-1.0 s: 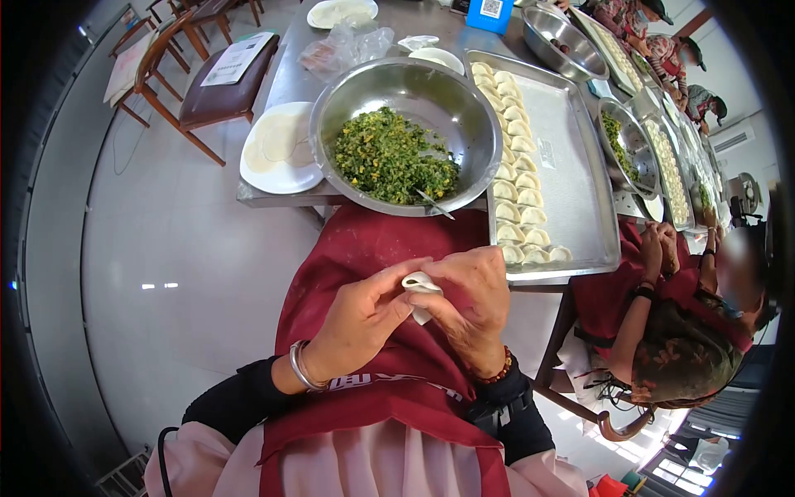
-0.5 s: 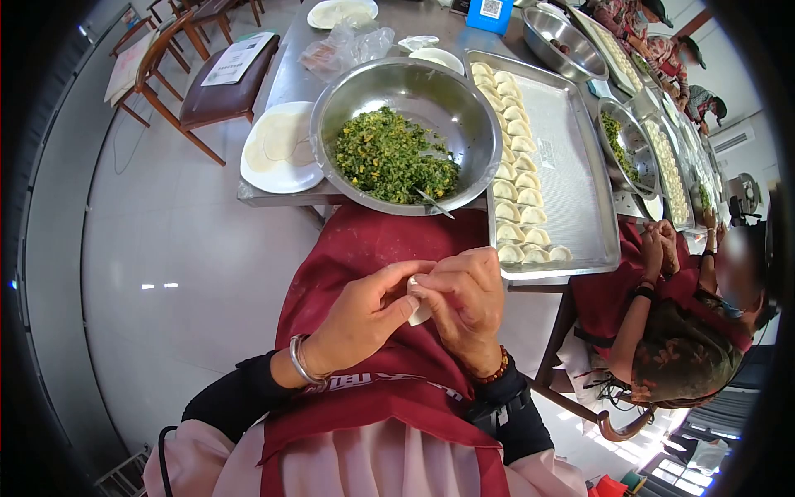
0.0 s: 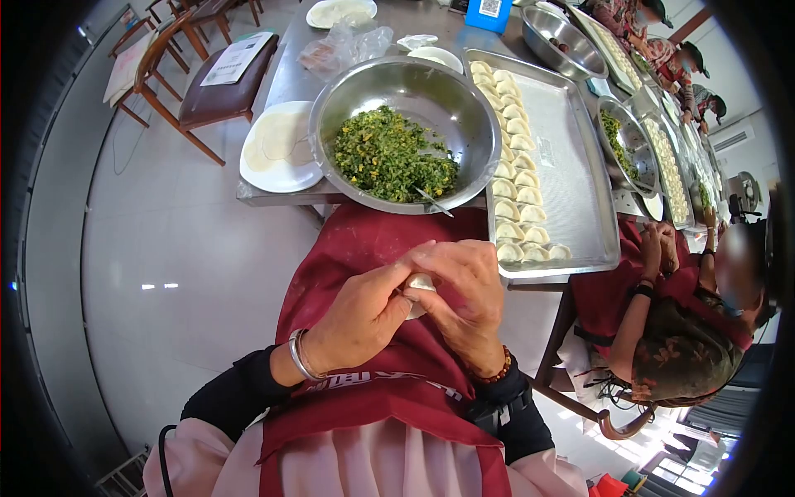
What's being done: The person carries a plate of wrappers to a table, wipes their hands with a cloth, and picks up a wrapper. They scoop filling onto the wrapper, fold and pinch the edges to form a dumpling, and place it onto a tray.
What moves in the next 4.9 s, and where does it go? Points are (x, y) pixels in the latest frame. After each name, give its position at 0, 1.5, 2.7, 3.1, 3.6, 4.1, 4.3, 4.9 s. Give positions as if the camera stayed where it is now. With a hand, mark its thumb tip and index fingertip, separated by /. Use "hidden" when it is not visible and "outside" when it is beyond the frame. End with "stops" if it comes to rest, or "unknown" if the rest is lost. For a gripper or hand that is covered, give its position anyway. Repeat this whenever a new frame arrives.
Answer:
left hand: (406, 297)/(427, 256) (419, 302)/(425, 278) (423, 305)/(429, 285) (421, 307)/(432, 295) (411, 292)/(434, 278) (414, 293)/(437, 280) (417, 295)/(439, 279) (420, 305)/(436, 280)
right hand: (411, 286)/(423, 270) (403, 296)/(402, 281) (413, 298)/(411, 271) (416, 298)/(415, 273) (416, 293)/(420, 265) (419, 290)/(419, 266) (424, 287)/(427, 261) (422, 289)/(427, 260)

